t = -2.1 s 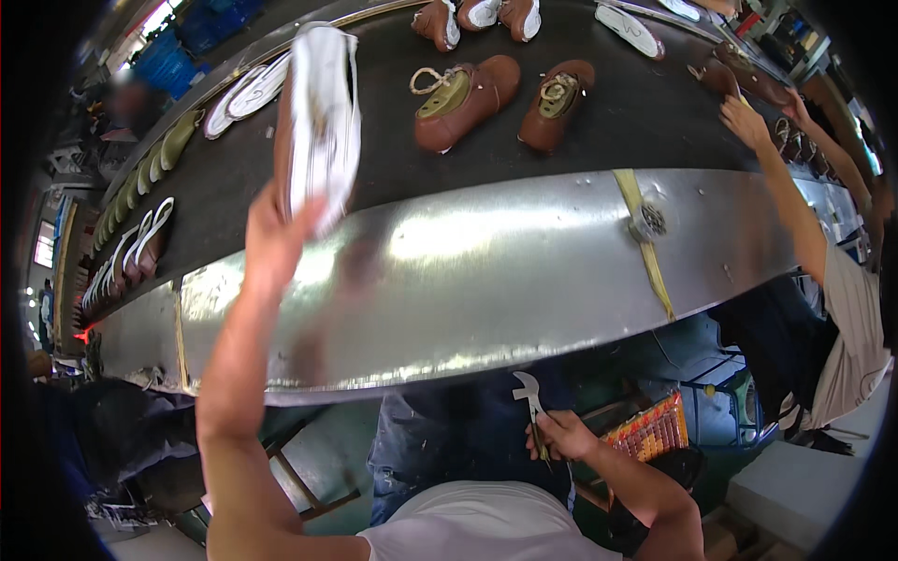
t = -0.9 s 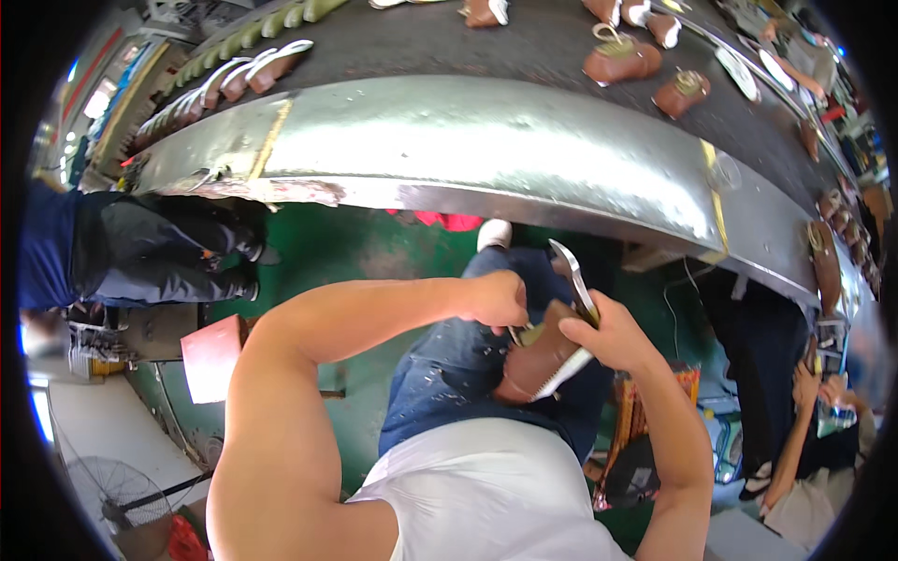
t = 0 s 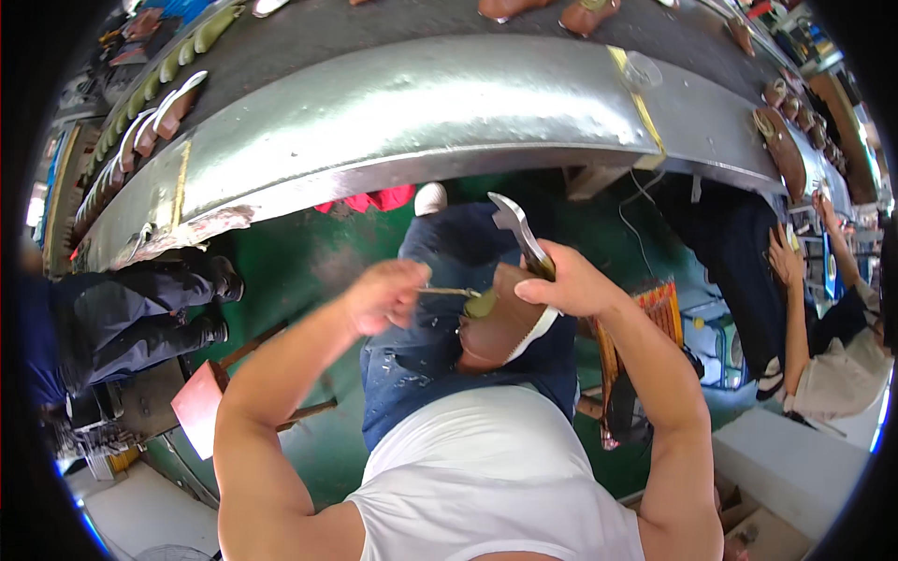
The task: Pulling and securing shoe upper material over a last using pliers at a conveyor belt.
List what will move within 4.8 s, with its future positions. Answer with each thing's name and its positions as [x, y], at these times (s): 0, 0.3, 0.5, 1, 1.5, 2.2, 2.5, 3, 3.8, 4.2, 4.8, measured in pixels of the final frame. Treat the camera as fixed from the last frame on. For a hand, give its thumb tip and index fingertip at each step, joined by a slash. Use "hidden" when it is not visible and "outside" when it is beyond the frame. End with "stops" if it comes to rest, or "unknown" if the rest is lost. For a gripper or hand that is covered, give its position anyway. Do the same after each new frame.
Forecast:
metal lasting pliers: [526, 241] [504, 216] [548, 264] [542, 270] [544, 279] [516, 299] [501, 280] [513, 282] [525, 291] [534, 338] [520, 331]
brown shoe on a last: [505, 317] [493, 304] [468, 304] [474, 302] [471, 305] [478, 306] [473, 304] [469, 303] [484, 306] [502, 301] [500, 294]
left hand: [430, 267]/[425, 269] [503, 312]/[497, 241] [471, 286]/[464, 225] [471, 266]/[476, 233] [461, 263]/[471, 238] [470, 269]/[472, 235] [462, 262]/[467, 233] [457, 255]/[459, 233] [451, 329]/[476, 279] [486, 352]/[478, 284] [465, 292]/[470, 282]
right hand: [517, 290]/[525, 273] [496, 241]/[513, 257] [535, 302]/[533, 289] [527, 302]/[520, 295] [532, 313]/[521, 311] [515, 327]/[512, 331] [504, 305]/[511, 303] [522, 329]/[532, 331] [518, 320]/[524, 300] [558, 357]/[551, 330] [548, 348]/[546, 338]

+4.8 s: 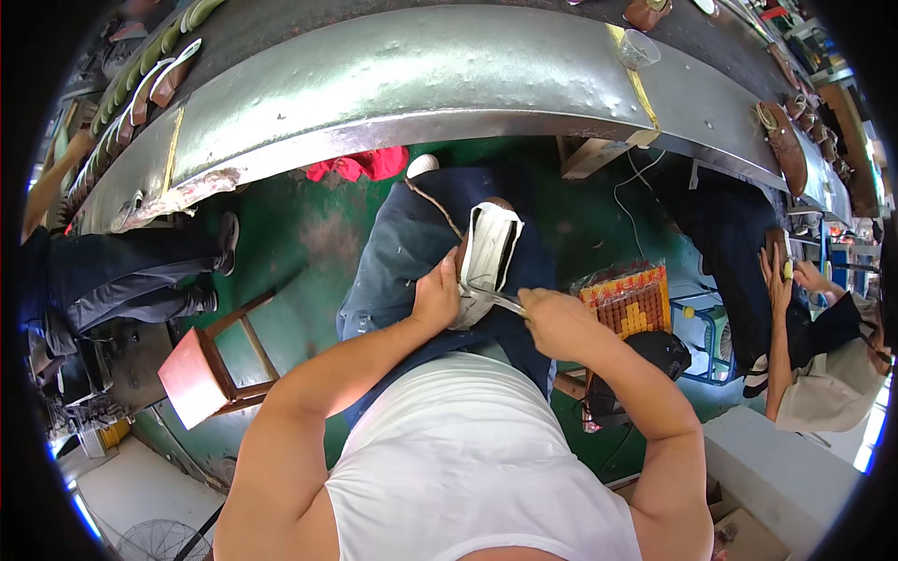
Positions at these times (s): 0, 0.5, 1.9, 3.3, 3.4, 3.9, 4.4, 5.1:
metal lasting pliers: [502, 302] [534, 274] [508, 292] [529, 244] [507, 254] [497, 262] [681, 90] [680, 93]
brown shoe on a last: [484, 264] [492, 264] [484, 274] [484, 269] [486, 269] [480, 270] outside outside
left hand: [448, 259]/[454, 250] [476, 289]/[489, 252] [454, 281]/[455, 277] [476, 268]/[467, 227] [476, 272]/[453, 230] [465, 300]/[448, 252] outside outside
right hand: [530, 320]/[529, 310] [547, 297]/[555, 291] [528, 321]/[530, 305] [526, 266]/[526, 281] [511, 263]/[520, 272] [508, 281]/[513, 295] [673, 111]/[695, 102] [679, 107]/[699, 109]

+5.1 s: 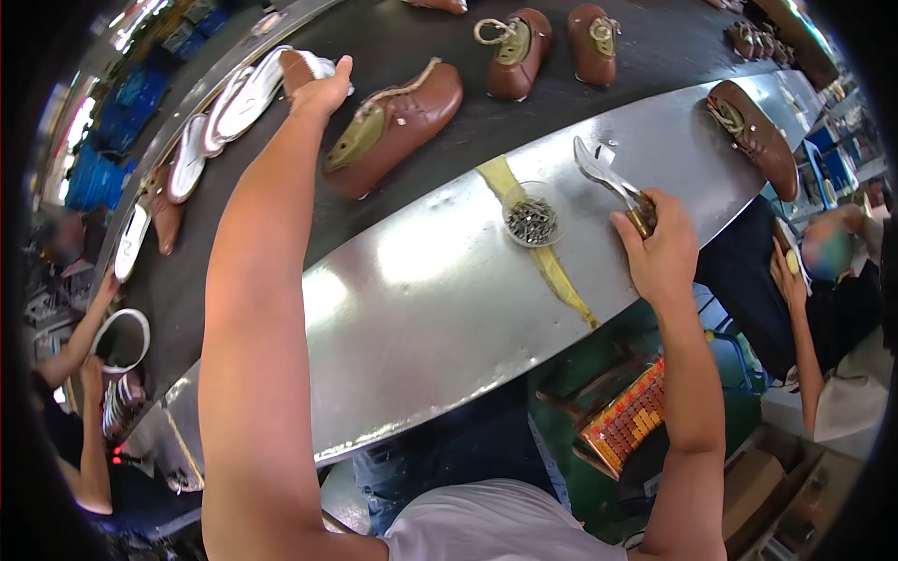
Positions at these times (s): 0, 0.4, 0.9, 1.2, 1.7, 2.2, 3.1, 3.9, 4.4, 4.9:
metal lasting pliers: [617, 185] [624, 181] [635, 261] [498, 482] [490, 478] [472, 447] [486, 456] [466, 443] [506, 435] [490, 413]
brown shoe on a last: [306, 72] [260, 138] outside [444, 522] [439, 521] [437, 497] [447, 499] [441, 492] [457, 490] [459, 478]
left hand: [345, 61]/[307, 89] [237, 141]/[234, 146] [427, 513]/[408, 481] [449, 467]/[435, 434] [442, 467]/[430, 435] [428, 440]/[423, 416] [441, 442]/[438, 415] [430, 441]/[422, 409] [458, 442]/[451, 405] [451, 467]/[453, 432]
right hand: [622, 214]/[648, 193] [621, 210]/[649, 188] [619, 311]/[631, 281] [506, 512]/[503, 499] [499, 504]/[492, 494] [473, 465]/[488, 470] [499, 481]/[510, 475] [470, 459]/[486, 455] [500, 474]/[513, 466] [486, 450]/[494, 432]

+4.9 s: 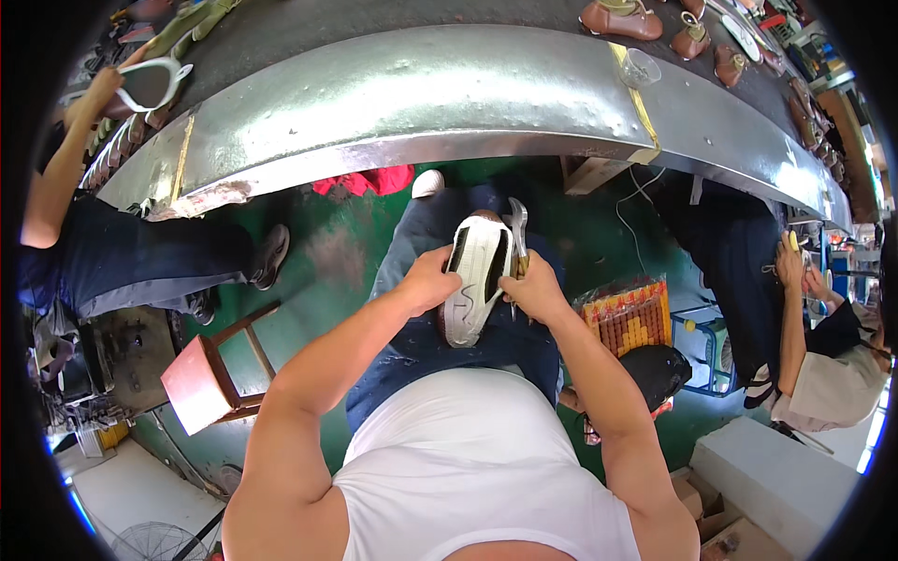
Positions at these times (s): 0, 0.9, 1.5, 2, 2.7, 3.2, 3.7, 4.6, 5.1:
metal lasting pliers: [519, 241] [497, 295] [524, 266] [540, 259] [570, 255] [516, 301] [505, 288] [531, 263] [505, 322]
brown shoe on a last: [474, 279] [487, 276] [489, 274] [484, 273] [484, 287] stops
left hand: [457, 284]/[471, 252] [451, 252]/[465, 253] [481, 284]/[487, 247] [472, 328]/[446, 264] [488, 293]/[484, 269] [476, 281]/[474, 277] [476, 260]/[483, 250] [501, 275]/[485, 262] [500, 270]/[490, 261]
right hand: [499, 278]/[511, 268] [511, 313]/[518, 307] [538, 289]/[547, 282] [522, 286]/[539, 280] [556, 293]/[563, 276] [522, 332]/[525, 340] [509, 310]/[521, 313] [532, 284]/[544, 293] [519, 338]/[535, 329]

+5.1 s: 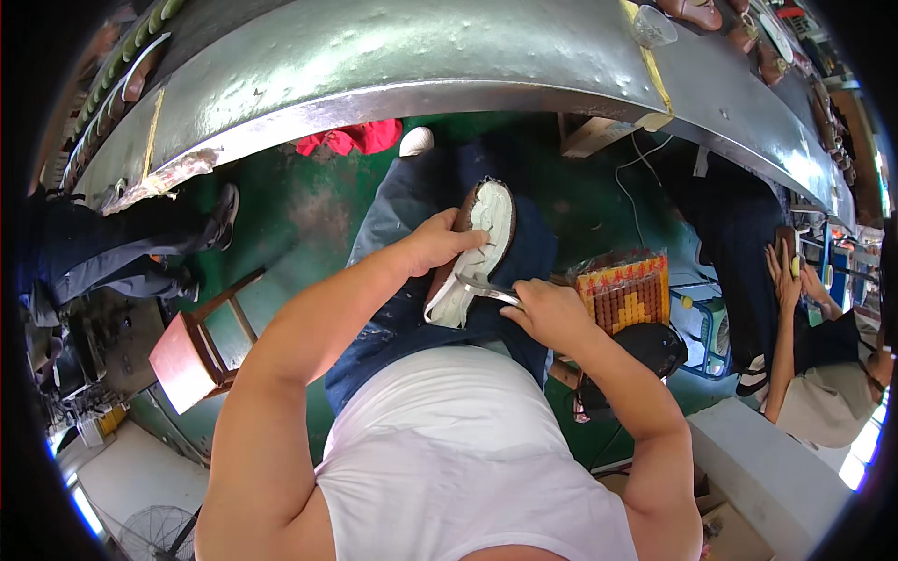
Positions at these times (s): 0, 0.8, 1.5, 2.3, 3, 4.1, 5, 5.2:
metal lasting pliers: [491, 292] [520, 267] [532, 226] [537, 245] [544, 244] [488, 241] [467, 205] [517, 207]
brown shoe on a last: [471, 252] [478, 259] outside outside stops
brown shoe on a last: hidden outside outside outside [441, 217] [439, 247] [439, 244] [442, 239]
left hand: [487, 234]/[477, 224] [468, 289]/[452, 236] outside outside [429, 268]/[388, 197] [437, 209]/[440, 174] [435, 208]/[435, 170] [426, 247]/[421, 187]
right hand: [506, 310]/[524, 300] [530, 286]/[537, 293] [540, 233]/[524, 255] [528, 220]/[517, 225] [552, 244]/[529, 267] [487, 274]/[482, 280] [469, 247]/[483, 233] [469, 266]/[496, 240]

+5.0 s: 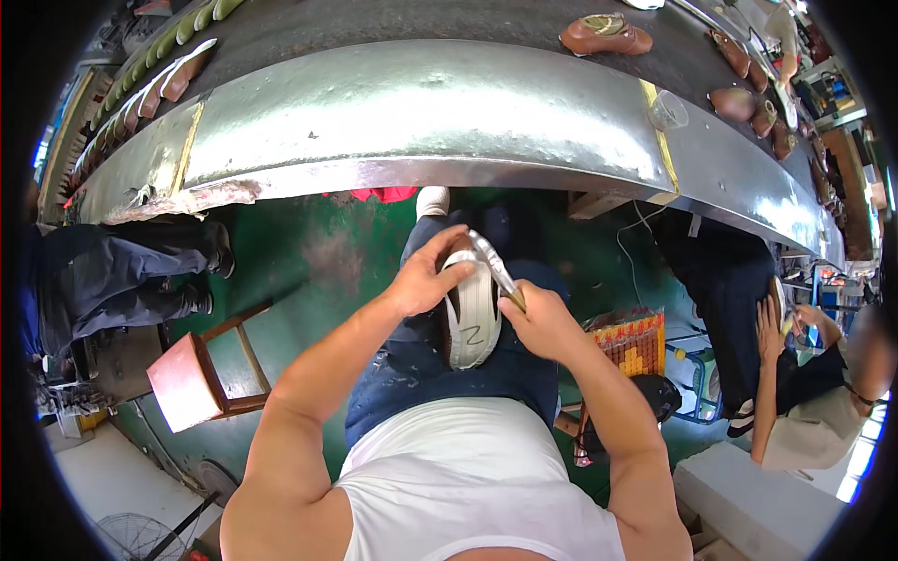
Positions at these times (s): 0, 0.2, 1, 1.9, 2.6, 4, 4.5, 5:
metal lasting pliers: [498, 269] [540, 274] [550, 310] [518, 319] [522, 296] [513, 320] [522, 310] [545, 312]
brown shoe on a last: [470, 303] [472, 298] [492, 307] [493, 302] [501, 307] [493, 316] [498, 308] [502, 307]
left hand: [468, 270]/[468, 235] [458, 306]/[454, 249] [484, 346]/[472, 286] [456, 298]/[456, 286] [485, 337]/[486, 288] [468, 297]/[485, 285] [489, 303]/[479, 268] [490, 305]/[507, 278]
right hand: [498, 307]/[510, 295] [496, 324]/[519, 302] [550, 343]/[550, 332] [541, 345]/[538, 315] [528, 306]/[537, 305] [529, 348]/[541, 343] [529, 338]/[536, 342] [546, 325]/[536, 340]

